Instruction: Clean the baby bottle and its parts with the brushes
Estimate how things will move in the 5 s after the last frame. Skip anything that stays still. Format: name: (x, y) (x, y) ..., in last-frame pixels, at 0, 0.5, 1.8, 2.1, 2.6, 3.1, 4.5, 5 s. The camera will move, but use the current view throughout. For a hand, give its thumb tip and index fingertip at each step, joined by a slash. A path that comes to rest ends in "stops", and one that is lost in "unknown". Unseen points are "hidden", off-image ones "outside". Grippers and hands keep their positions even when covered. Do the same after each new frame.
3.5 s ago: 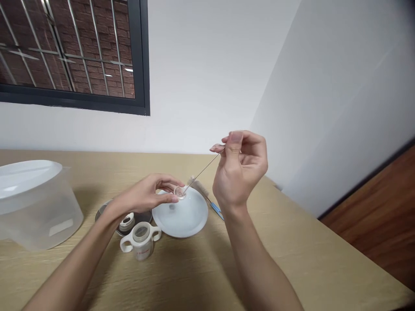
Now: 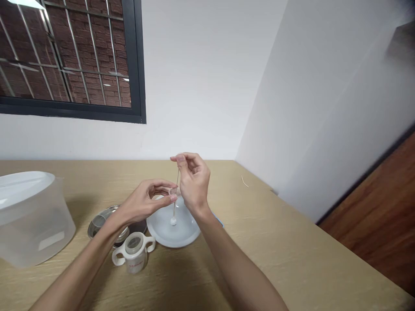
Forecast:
clear nipple with weighted straw: (174, 194) (173, 203) (172, 188) (165, 184) (175, 196) (180, 205) (176, 192) (175, 188)
thin wire straw brush: (177, 182) (195, 176) (172, 198) (170, 208) (176, 185) (193, 188) (176, 186) (173, 195)
left hand: (177, 199)/(178, 188) (177, 207)/(178, 196) (176, 190)/(177, 181) (171, 183)/(173, 175) (178, 199)/(181, 190) (183, 212)/(186, 199) (179, 196)/(181, 185) (177, 189)/(177, 181)
right hand: (181, 154)/(177, 158) (219, 141)/(214, 145) (174, 160)/(172, 164) (165, 164)/(163, 168) (182, 154)/(181, 159) (228, 144)/(230, 153) (186, 151)/(185, 155) (175, 153)/(173, 159)

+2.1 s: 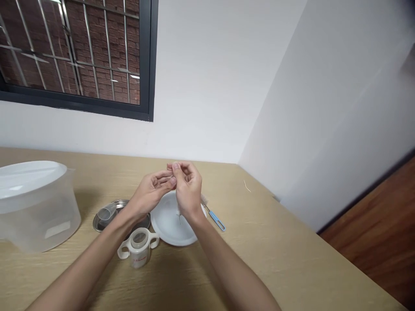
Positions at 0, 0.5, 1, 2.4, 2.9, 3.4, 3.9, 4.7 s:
clear nipple with weighted straw: (174, 181) (183, 194) (187, 204) (184, 191) (184, 186) (179, 185) (187, 200) (187, 198)
thin wire straw brush: (178, 206) (186, 184) (206, 187) (188, 184) (184, 193) (182, 194) (196, 181) (207, 174)
left hand: (181, 181)/(182, 173) (186, 198)/(188, 189) (189, 211)/(192, 199) (188, 195)/(189, 183) (187, 188)/(185, 180) (184, 187)/(181, 179) (190, 204)/(190, 194) (190, 203)/(191, 191)
right hand: (175, 162)/(173, 166) (194, 154)/(191, 158) (245, 146)/(247, 156) (200, 151)/(198, 154) (188, 152)/(185, 158) (181, 158)/(179, 164) (207, 147)/(204, 152) (231, 142)/(229, 147)

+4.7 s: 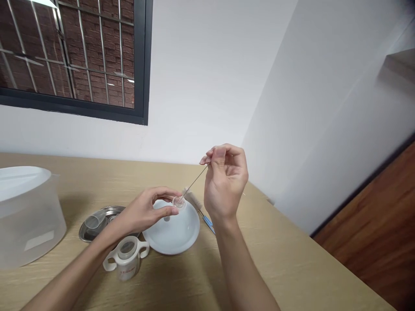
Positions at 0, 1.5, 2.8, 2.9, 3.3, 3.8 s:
clear nipple with weighted straw: (178, 204) (168, 183) (142, 192) (128, 198) (106, 220) (130, 218)
thin wire straw brush: (196, 180) (170, 204) (222, 176) (223, 175) (215, 174) (215, 176)
left hand: (181, 209)/(182, 197) (168, 185)/(166, 172) (146, 191)/(147, 183) (135, 196)/(134, 191) (118, 218)/(118, 212) (130, 231)/(132, 226)
right hand: (218, 148)/(217, 152) (163, 167)/(162, 171) (256, 142)/(256, 151) (256, 143)/(255, 150) (245, 143)/(247, 150) (249, 144)/(248, 151)

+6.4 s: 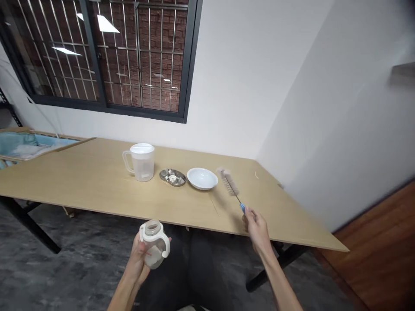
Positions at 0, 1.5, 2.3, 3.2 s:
baby bottle with white handles: (154, 244) (131, 288) outside outside
blue-handled bottle brush: hidden (203, 282) (188, 291) (181, 297)
left hand: (143, 241)/(155, 223) (145, 305)/(153, 275) outside/(138, 304) outside

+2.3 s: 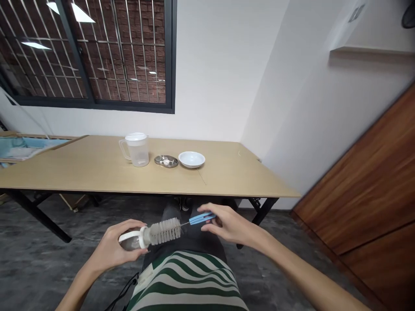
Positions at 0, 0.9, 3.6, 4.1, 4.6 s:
baby bottle with white handles: (133, 239) (127, 248) hidden hidden (156, 216)
blue-handled bottle brush: (182, 225) (175, 233) hidden hidden (185, 203)
left hand: (144, 245)/(147, 228) (136, 252)/(139, 235) unknown
right hand: (203, 227)/(196, 211) (204, 231)/(196, 225) unknown

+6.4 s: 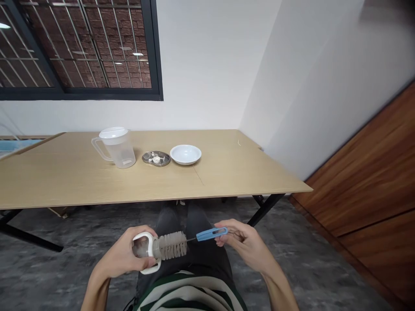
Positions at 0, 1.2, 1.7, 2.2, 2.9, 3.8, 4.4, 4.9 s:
baby bottle with white handles: (145, 249) (151, 250) (151, 251) (150, 253) (150, 252) (153, 254) (151, 252) (150, 250)
blue-handled bottle brush: (189, 240) (196, 242) (197, 244) (197, 244) (197, 244) (202, 245) (199, 239) (200, 242)
left hand: (152, 261)/(156, 242) (157, 263)/(162, 243) (157, 266)/(162, 245) (155, 270)/(161, 246) (157, 266)/(162, 245) (159, 270)/(164, 246) (158, 266)/(163, 246) (157, 264)/(161, 242)
right hand: (221, 235)/(215, 227) (227, 227)/(227, 238) (226, 233)/(222, 234) (230, 240)/(223, 232) (227, 234)/(222, 223) (233, 231)/(242, 243) (234, 234)/(226, 224) (229, 225)/(236, 239)

